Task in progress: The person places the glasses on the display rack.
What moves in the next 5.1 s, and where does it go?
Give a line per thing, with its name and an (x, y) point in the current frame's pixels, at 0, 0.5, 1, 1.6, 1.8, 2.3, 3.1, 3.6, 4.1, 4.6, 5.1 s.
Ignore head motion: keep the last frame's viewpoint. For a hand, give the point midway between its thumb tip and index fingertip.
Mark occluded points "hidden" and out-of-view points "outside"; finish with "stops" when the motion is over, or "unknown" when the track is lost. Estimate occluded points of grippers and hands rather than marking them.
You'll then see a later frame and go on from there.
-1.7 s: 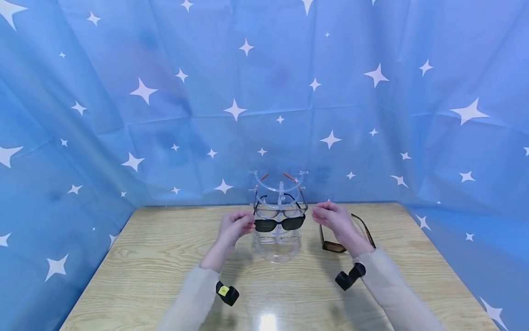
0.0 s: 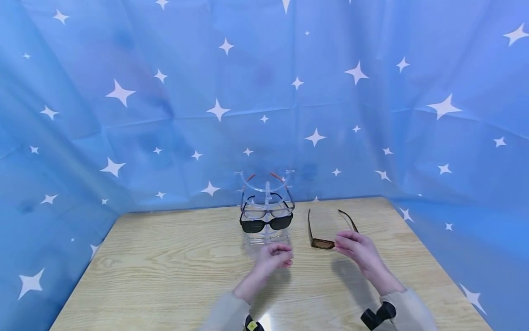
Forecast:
brown tortoiseshell sunglasses: (335, 244) (335, 244) (335, 244) (335, 244) (337, 244) (338, 245) (345, 252) (351, 260) (353, 269) (351, 273) (349, 270)
left hand: (299, 253) (314, 253) (316, 243) (318, 239) (319, 238) (320, 239) (326, 244) (330, 252) (329, 258) (323, 261) (319, 257)
right hand: (343, 237) (353, 240) (367, 238) (368, 234) (370, 235) (369, 239) (376, 247) (385, 252) (389, 260) (390, 263) (390, 258)

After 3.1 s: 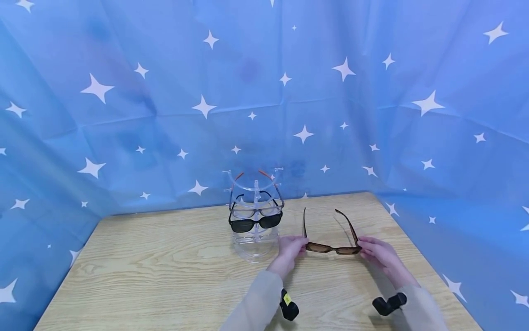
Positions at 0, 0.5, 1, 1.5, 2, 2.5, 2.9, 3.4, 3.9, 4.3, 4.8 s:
brown tortoiseshell sunglasses: (334, 249) (340, 257) (342, 266) (340, 270) (338, 267) (328, 258) (316, 247) (295, 230) (270, 213) (262, 200) (257, 191)
left hand: (315, 241) (320, 248) (318, 255) (313, 258) (308, 255) (298, 247) (285, 237) (264, 223) (241, 207) (235, 195) (233, 185)
right hand: (363, 242) (373, 247) (377, 255) (378, 258) (378, 253) (368, 242) (357, 229) (334, 211) (310, 195) (299, 185) (293, 178)

